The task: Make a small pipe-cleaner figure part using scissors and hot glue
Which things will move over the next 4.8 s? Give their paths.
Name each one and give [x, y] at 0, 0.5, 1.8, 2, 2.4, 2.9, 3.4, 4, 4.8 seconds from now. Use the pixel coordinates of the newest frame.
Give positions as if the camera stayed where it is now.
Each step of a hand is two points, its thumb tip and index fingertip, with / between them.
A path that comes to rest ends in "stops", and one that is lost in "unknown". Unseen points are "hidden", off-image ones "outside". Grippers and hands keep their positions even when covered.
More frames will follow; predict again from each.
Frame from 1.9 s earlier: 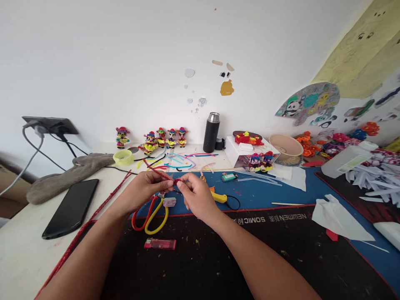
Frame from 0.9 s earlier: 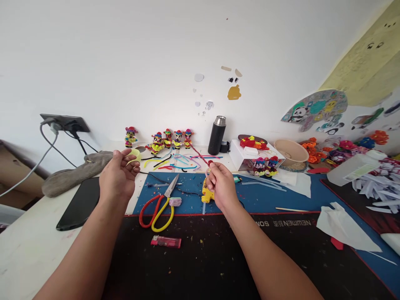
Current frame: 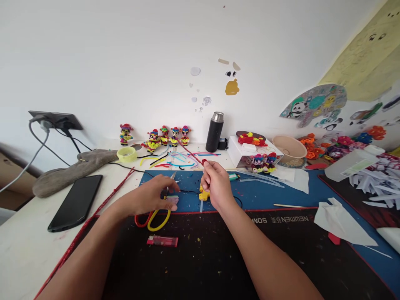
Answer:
red pipe cleaner: [193, 156] [184, 159] [169, 170] [165, 167] [167, 168] [169, 169] [164, 164] [165, 166] [167, 172]
small pink box: [173, 200] [176, 190] stops
left hand: [178, 205]/[178, 193] [179, 190]/[178, 189] [187, 177]/[183, 179] [185, 178]/[178, 181] [180, 181]/[177, 185] [182, 183]/[176, 187] [181, 174]/[173, 180] [186, 179]/[178, 182] [185, 179]/[180, 182]
right hand: [203, 159]/[206, 167] [198, 163]/[200, 169] [185, 174]/[187, 179] [183, 177]/[184, 182] [180, 183]/[180, 185] [180, 184]/[180, 186] [182, 177]/[183, 182] stops

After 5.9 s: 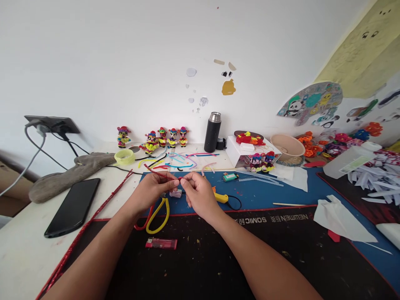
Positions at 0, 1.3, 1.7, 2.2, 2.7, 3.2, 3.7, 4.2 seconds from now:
right hand: [181, 179]/[183, 185] [180, 179]/[181, 185] [179, 179]/[182, 185] [179, 180]/[180, 187] [176, 189]/[175, 193] [178, 182]/[178, 186] [179, 183]/[179, 187] [178, 187]/[177, 189]

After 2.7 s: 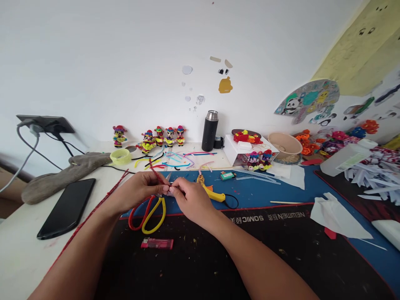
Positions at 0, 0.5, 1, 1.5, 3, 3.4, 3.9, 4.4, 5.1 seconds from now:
red pipe cleaner: [160, 177] [159, 174] [159, 174] [160, 176] [158, 177] [160, 175] [166, 171] stops
left hand: [174, 189]/[170, 189] [176, 182]/[172, 184] [177, 185]/[173, 185] [176, 188]/[172, 188] [174, 183]/[172, 185] [174, 182]/[171, 185] [176, 182]/[168, 189] [178, 184]/[170, 190] [180, 182]/[171, 186]
right hand: [172, 188]/[172, 193] [174, 182]/[174, 186] [175, 182]/[176, 186] [174, 187]/[173, 189] [176, 180]/[178, 183] [175, 181]/[176, 184] [175, 184]/[176, 187] [175, 185]/[176, 187] [177, 181]/[178, 185]

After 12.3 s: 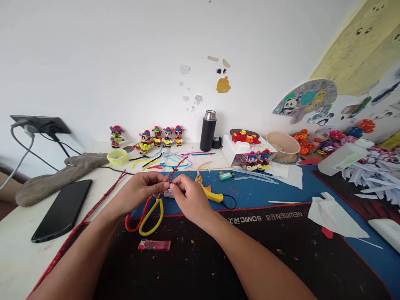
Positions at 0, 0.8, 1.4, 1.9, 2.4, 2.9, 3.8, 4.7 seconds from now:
red pipe cleaner: [174, 171] [171, 166] [167, 168] [164, 169] [158, 177] [162, 176] [168, 167] [166, 166]
right hand: [170, 185]/[172, 189] [171, 184]/[173, 187] [170, 185]/[173, 189] [172, 184]/[174, 188] [174, 180]/[176, 184] [175, 176]/[179, 181] [174, 179]/[177, 184] [173, 179]/[177, 184]

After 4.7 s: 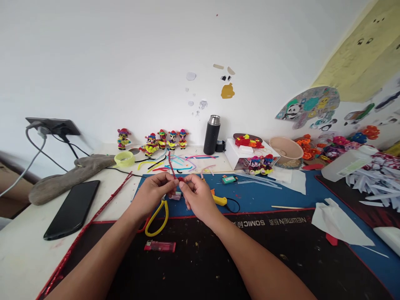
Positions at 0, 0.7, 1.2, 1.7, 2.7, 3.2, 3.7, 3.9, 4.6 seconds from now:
red pipe cleaner: [173, 169] [168, 175] [167, 180] [166, 179] [167, 179] [166, 181] [168, 176] stops

